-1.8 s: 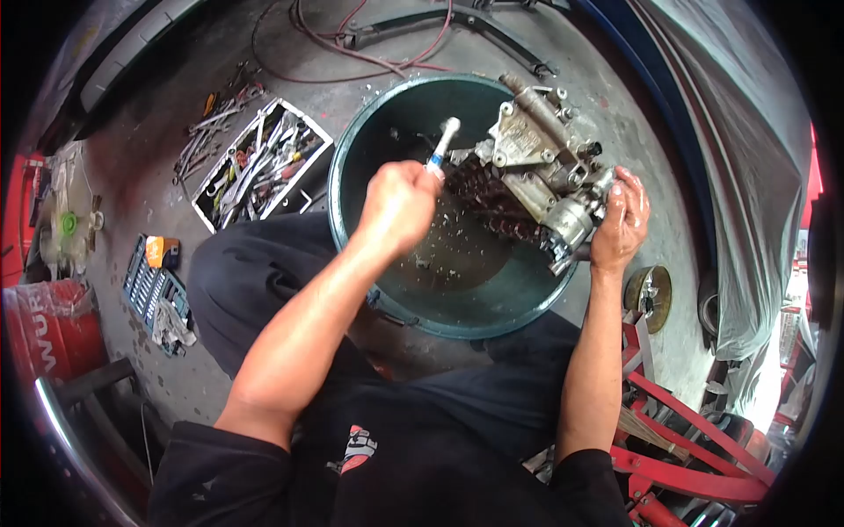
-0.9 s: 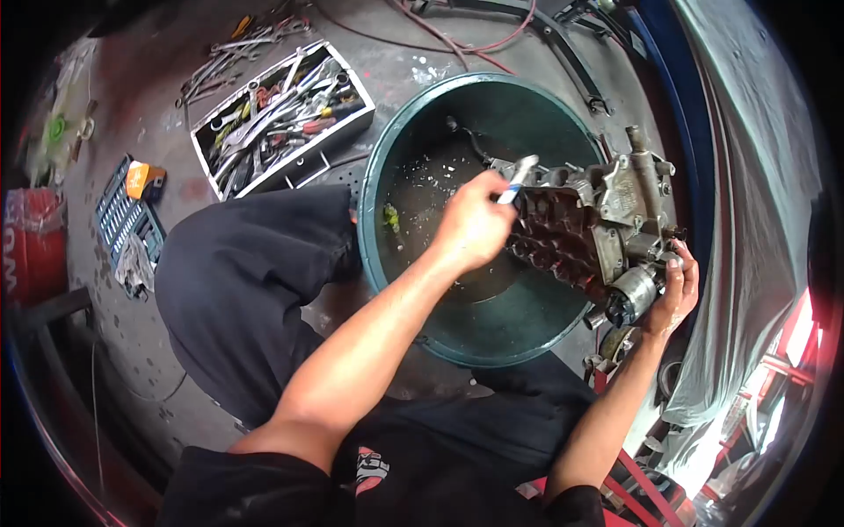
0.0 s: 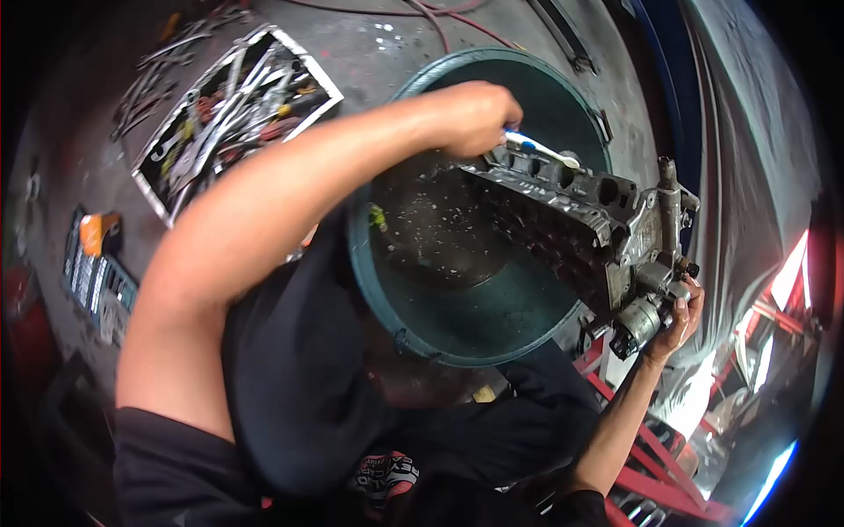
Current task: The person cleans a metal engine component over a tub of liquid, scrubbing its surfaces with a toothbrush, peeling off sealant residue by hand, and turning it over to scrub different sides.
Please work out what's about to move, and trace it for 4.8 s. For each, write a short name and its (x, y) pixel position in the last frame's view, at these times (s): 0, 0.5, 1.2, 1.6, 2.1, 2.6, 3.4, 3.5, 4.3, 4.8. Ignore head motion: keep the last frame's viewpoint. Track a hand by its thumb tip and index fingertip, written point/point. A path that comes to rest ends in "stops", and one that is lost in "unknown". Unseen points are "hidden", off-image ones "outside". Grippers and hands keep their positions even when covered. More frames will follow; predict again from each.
white and blue toothbrush: (527, 142) (531, 169) (542, 188) (519, 181) (485, 175) (470, 169) (687, 261) (683, 280) (686, 298) (681, 310)
metal engine cylinder head: (591, 235) (603, 244) (599, 245) (593, 234) (595, 226) (629, 235) (666, 283) (668, 283) (680, 267) (673, 273)
left hand: (504, 142)/(504, 136) (521, 162)/(506, 166) (537, 179)/(524, 180) (515, 172)/(497, 174) (482, 175)/(463, 181) (451, 168)/(448, 165) (682, 274)/(674, 258) (664, 301)/(656, 292) (689, 290)/(689, 305) (684, 324)/(672, 303)
right hand: (680, 301)/(678, 284) (679, 313)/(680, 297) (681, 318)/(682, 296) (679, 319)/(676, 299) (679, 313)/(677, 291) (682, 291)/(685, 272) (679, 291)/(693, 272) (677, 295)/(695, 271) (674, 295)/(700, 269) (668, 298)/(704, 275)

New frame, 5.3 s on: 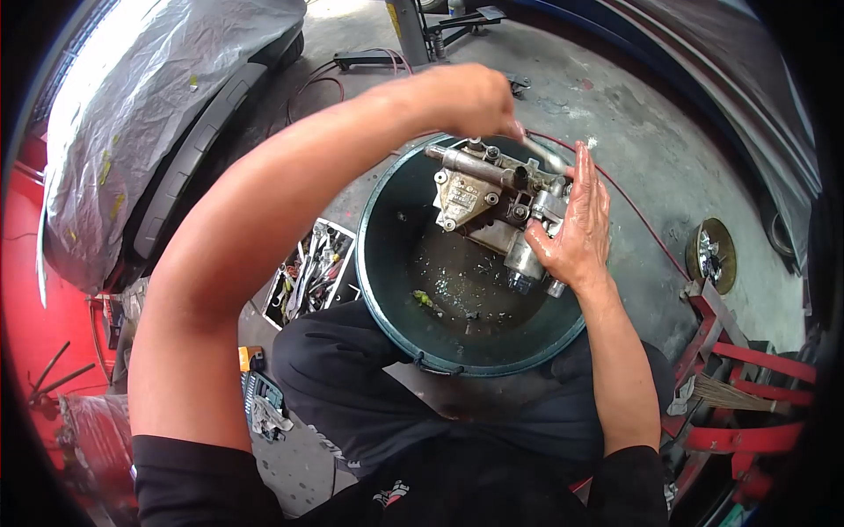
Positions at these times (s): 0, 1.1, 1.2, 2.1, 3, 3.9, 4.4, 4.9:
white and blue toothbrush: (533, 145) (537, 161) (543, 158) (508, 160) (422, 170) (434, 150) (405, 148) (427, 162)
left hand: (513, 138)/(498, 124) (550, 146)/(554, 131) (552, 141)/(557, 126) (494, 147)/(478, 131) (428, 183)/(410, 201) (430, 154)/(404, 157) (405, 153)/(380, 162) (428, 170)/(408, 189)
right hand: (538, 225)/(585, 146) (539, 231)/(575, 152) (539, 229)/(577, 150) (537, 238)/(576, 155) (539, 216)/(539, 173) (540, 215)/(541, 173) (532, 218)/(541, 175) (541, 180)/(545, 176)

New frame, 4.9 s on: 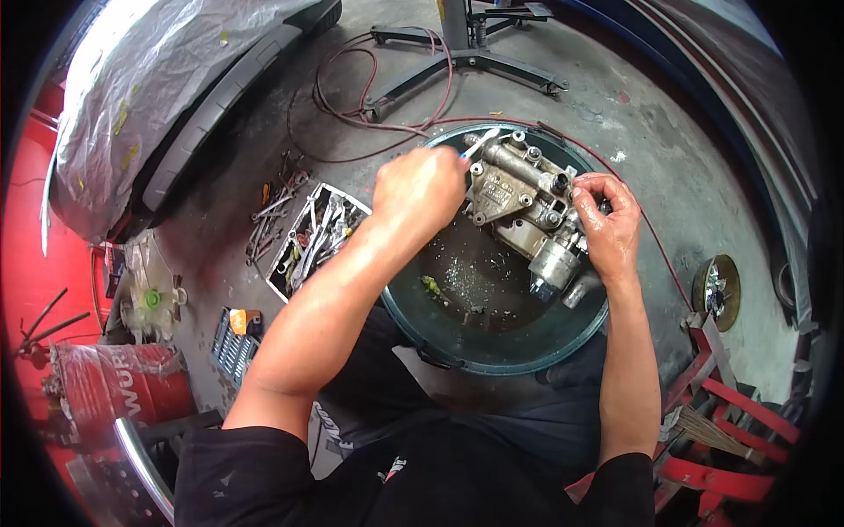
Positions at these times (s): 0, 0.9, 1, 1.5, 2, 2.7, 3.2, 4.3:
white and blue toothbrush: (467, 154) (468, 166) (500, 208) (466, 179) (457, 227) (519, 238) (507, 238) (581, 142)
metal engine cylinder head: (522, 204) (534, 200) (535, 201) (529, 203) (533, 198) (534, 196) (537, 206) (549, 213)
left hand: (468, 163)/(443, 179) (473, 178)/(450, 190) (495, 218)/(471, 227) (458, 185)/(437, 183) (456, 236)/(426, 234) (520, 245)/(499, 254) (505, 250)/(479, 255) (553, 133)/(543, 121)
right hand: (579, 193)/(583, 190) (609, 195)/(597, 183) (605, 194)/(594, 184) (579, 194)/(587, 192) (583, 190)/(590, 190) (588, 185)/(592, 184) (610, 196)/(622, 179) (630, 231)/(632, 215)

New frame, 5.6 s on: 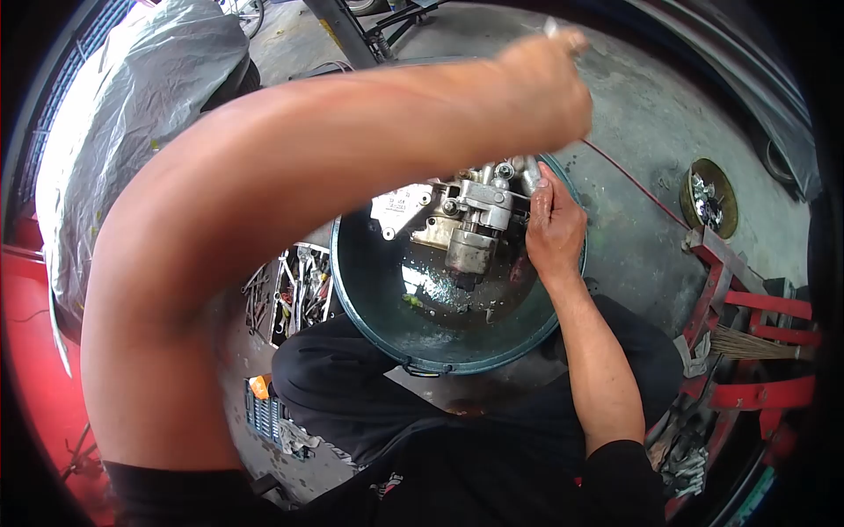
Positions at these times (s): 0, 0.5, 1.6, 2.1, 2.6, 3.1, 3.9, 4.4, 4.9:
white and blue toothbrush: (551, 29) (504, 90) (435, 85) (347, 260) (448, 232) (462, 218) (424, 172) (422, 177) (436, 190)
metal engine cylinder head: (451, 211) (451, 206) (452, 210) (456, 188) (461, 168) (471, 163) (476, 159) (466, 131) (456, 124)
left hand: (534, 121)/(531, 119) (531, 74)/(534, 57) (430, 66)/(418, 61) (357, 280)/(362, 277) (447, 260)/(448, 246) (467, 238)/(467, 239) (425, 197)/(419, 186) (419, 209)/(420, 179) (446, 203)/(426, 190)
right hand: (541, 183)/(543, 166) (540, 187)/(541, 174) (533, 183)/(539, 171) (528, 136)/(533, 126) (538, 117)/(540, 111) (545, 107)/(543, 102) (535, 97)/(532, 102) (524, 78)/(507, 86) (491, 87)/(490, 93)

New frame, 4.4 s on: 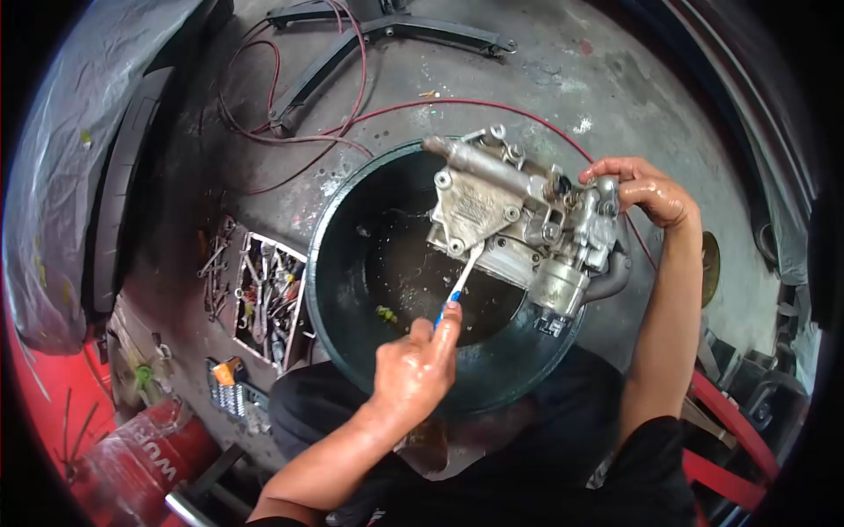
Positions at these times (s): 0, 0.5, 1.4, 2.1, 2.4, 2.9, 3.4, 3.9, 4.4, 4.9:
white and blue toothbrush: (455, 294) (469, 317) (477, 337) (506, 320) (475, 294) (437, 328) (507, 221) (488, 232) (474, 259) (471, 303)
metal engine cylinder head: (517, 221) (511, 217) (520, 228) (512, 238) (521, 231) (523, 230) (540, 198) (541, 190) (503, 236) (495, 263)
left hand: (445, 336)/(454, 305) (481, 349)/(459, 319) (479, 341)/(468, 343) (505, 336)/(499, 350) (484, 312)/(476, 330) (446, 342)/(447, 360) (527, 230)/(520, 246) (512, 242)/(488, 245) (507, 268)/(468, 275) (500, 309)/(477, 322)
right hand: (620, 192)/(589, 177) (577, 190)/(569, 188) (612, 184)/(604, 163) (608, 160)/(596, 158) (588, 158)/(582, 174) (610, 173)/(588, 178) (593, 189)/(579, 199) (597, 189)/(583, 196) (598, 199)/(587, 211) (601, 221)/(600, 234)

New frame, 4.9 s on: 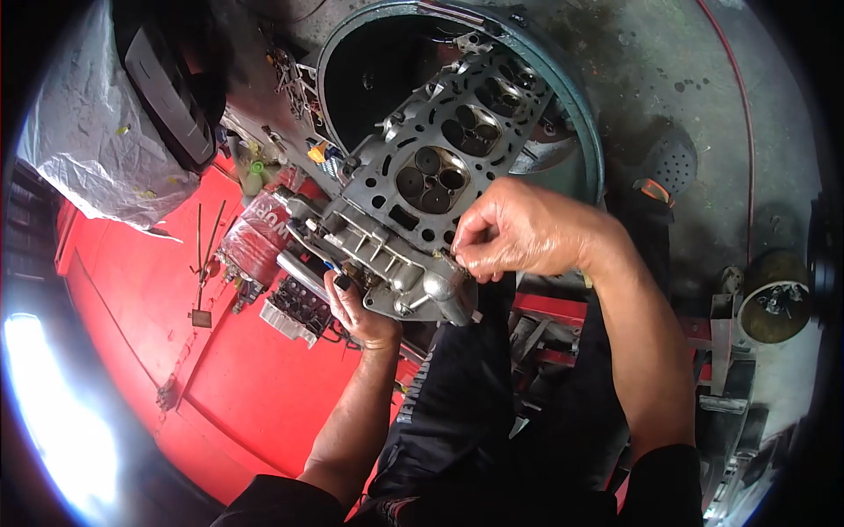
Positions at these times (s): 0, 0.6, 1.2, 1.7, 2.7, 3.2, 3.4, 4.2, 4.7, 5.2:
white and blue toothbrush: (330, 265) (334, 271) (339, 272) (349, 260) (331, 238) (340, 241) (380, 273) (339, 254) (333, 269) hidden
metal engine cylinder head: (422, 187) (420, 197) (421, 199) (376, 221) (369, 208) (380, 198) (369, 204) (360, 214) (392, 255) (427, 207)
left hand: (334, 283)/(346, 267) (335, 284)/(356, 269) (338, 287)/(357, 270) (342, 276)/(359, 266) (332, 244)/(342, 241) (338, 249)/(354, 243) (376, 278)/(392, 281) (338, 259)/(355, 263) (338, 276)/(360, 272) (405, 395)/(424, 379)
right hand: (467, 263)/(472, 266) (458, 277)/(457, 270) (439, 270)/(448, 279) (445, 248)/(448, 240) (325, 221)/(348, 188) (339, 219)/(364, 189) (336, 227)/(360, 200) (343, 234)/(357, 186) (328, 234)/(314, 226) (330, 262)/(316, 246)

